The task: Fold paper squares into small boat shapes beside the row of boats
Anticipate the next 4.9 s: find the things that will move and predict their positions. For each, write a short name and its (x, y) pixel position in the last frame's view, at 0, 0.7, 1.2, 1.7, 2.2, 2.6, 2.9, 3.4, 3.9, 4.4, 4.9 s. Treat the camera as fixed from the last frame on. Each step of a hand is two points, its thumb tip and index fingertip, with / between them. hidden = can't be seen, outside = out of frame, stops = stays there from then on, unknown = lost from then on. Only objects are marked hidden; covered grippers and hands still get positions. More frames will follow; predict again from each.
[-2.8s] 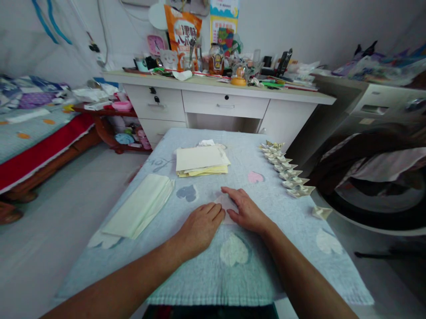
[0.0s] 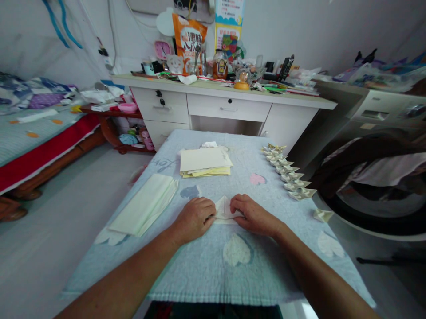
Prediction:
left hand: (214, 218)/(214, 219) (216, 212)/(218, 214) (218, 211)/(213, 214) (218, 213)/(216, 212) (217, 209)/(212, 211) (213, 208)/(208, 210) (212, 208)/(212, 200) (207, 210)/(209, 210) (215, 211)/(209, 211) (213, 212)/(210, 206) (212, 211)/(213, 208)
right hand: (239, 218)/(233, 216) (233, 212)/(229, 213) (233, 211)/(232, 212) (233, 211)/(234, 211) (233, 209)/(235, 210) (235, 209)/(238, 211) (236, 209)/(238, 203) (222, 209)/(229, 210) (221, 210)/(230, 205) (242, 211)/(248, 196) (237, 208)/(238, 202)

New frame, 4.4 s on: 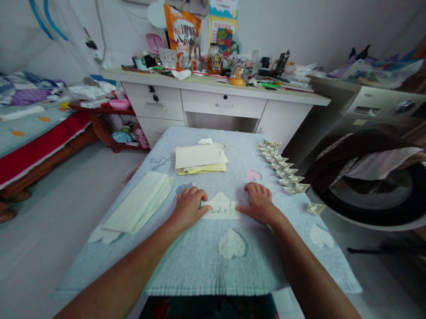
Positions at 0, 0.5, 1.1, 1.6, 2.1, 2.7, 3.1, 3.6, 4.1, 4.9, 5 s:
folded cream paper: (221, 207) (221, 207) (223, 195) (238, 191) (225, 198) (221, 204) (221, 205) (218, 202) stops
left hand: (209, 208)/(206, 202) (208, 207)/(209, 204) (217, 203)/(216, 198) (215, 211)/(219, 206) (218, 215)/(221, 188) (206, 214)/(214, 212) (210, 214)/(212, 217) (210, 210)/(209, 214) (208, 206)/(206, 210) (204, 204)/(200, 210) (205, 205)/(201, 210)
right hand: (238, 207)/(244, 192) (233, 204)/(234, 198) (235, 201)/(232, 190) (237, 191)/(235, 189) (237, 199)/(231, 196) (239, 208)/(228, 203) (236, 211)/(226, 210) (232, 203)/(233, 205) (231, 199)/(233, 202) stops

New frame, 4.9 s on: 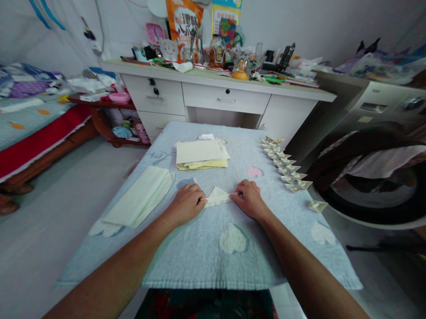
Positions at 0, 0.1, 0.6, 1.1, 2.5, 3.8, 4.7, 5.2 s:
left hand: (205, 200)/(201, 205) (206, 201)/(201, 205) (205, 202)/(200, 205) (209, 205)/(221, 205) (211, 205)/(219, 208) (206, 206)/(211, 202) (206, 205)/(210, 203) (203, 207)/(208, 201)
right hand: (231, 195)/(235, 198) (231, 195)/(235, 198) (232, 195)/(236, 198) (232, 195)/(236, 198) (229, 207)/(219, 207) (222, 229)/(219, 203) (230, 208)/(228, 204) (216, 203)/(220, 194)

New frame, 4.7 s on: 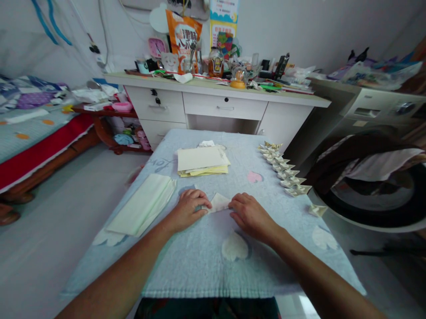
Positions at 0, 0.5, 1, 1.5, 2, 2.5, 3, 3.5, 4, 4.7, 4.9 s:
left hand: (207, 211)/(212, 209) (204, 213)/(209, 208) (201, 213)/(209, 207) (200, 205)/(207, 205) (198, 200)/(199, 200) (214, 209)/(220, 196) (220, 210)/(220, 199) (220, 210)/(222, 201) (219, 209)/(221, 201) (213, 206)/(216, 193) (213, 212)/(219, 194)
right hand: (231, 214)/(229, 210) (217, 209)/(222, 200) (239, 197)/(244, 190) (221, 213)/(220, 204) (221, 203)/(221, 204) (224, 195)/(223, 201) (218, 204)/(220, 204) (219, 207)/(224, 203) (219, 207)/(225, 203) (224, 208)/(222, 198) (224, 207)/(221, 196)

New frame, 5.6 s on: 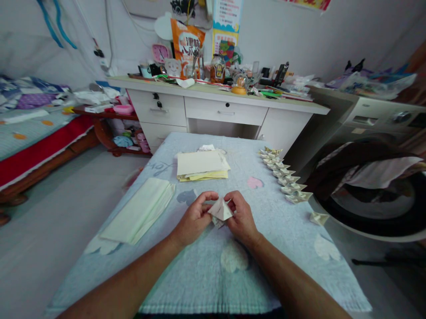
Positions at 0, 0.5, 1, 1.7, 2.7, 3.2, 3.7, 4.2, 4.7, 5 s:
folded cream paper: (220, 211) (221, 215) (224, 221) (217, 219) (216, 217) (218, 213) (220, 208) (217, 203) stops
left hand: (218, 215)/(219, 198) (216, 202)/(221, 204) (220, 208)/(221, 211) (213, 204)/(211, 206) (215, 205)/(216, 205) (220, 217)/(217, 199) (222, 217)/(216, 195) (216, 210)/(215, 212) stops
right hand: (225, 212)/(223, 203) (221, 213)/(216, 209) (217, 217)/(217, 210) (219, 212)/(220, 214) (219, 209)/(222, 214) (221, 204)/(222, 209) (226, 201)/(225, 197) (221, 214)/(218, 213) stops

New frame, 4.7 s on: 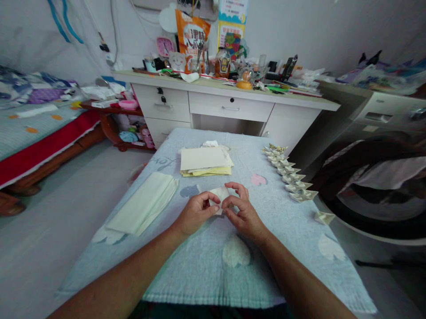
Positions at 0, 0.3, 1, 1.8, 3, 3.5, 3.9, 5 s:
left hand: (221, 208)/(220, 204) (219, 206)/(220, 207) (218, 206)/(219, 202) (215, 207)/(220, 202) (214, 204)/(219, 199) (212, 204)/(214, 204) (214, 202)/(220, 201) (218, 203)/(210, 180)
right hand: (225, 209)/(222, 210) (224, 211)/(219, 211) (226, 210)/(218, 212) (225, 211)/(217, 213) (217, 209)/(224, 220) (215, 211)/(222, 221) (215, 211)/(221, 220) (222, 206)/(223, 200)

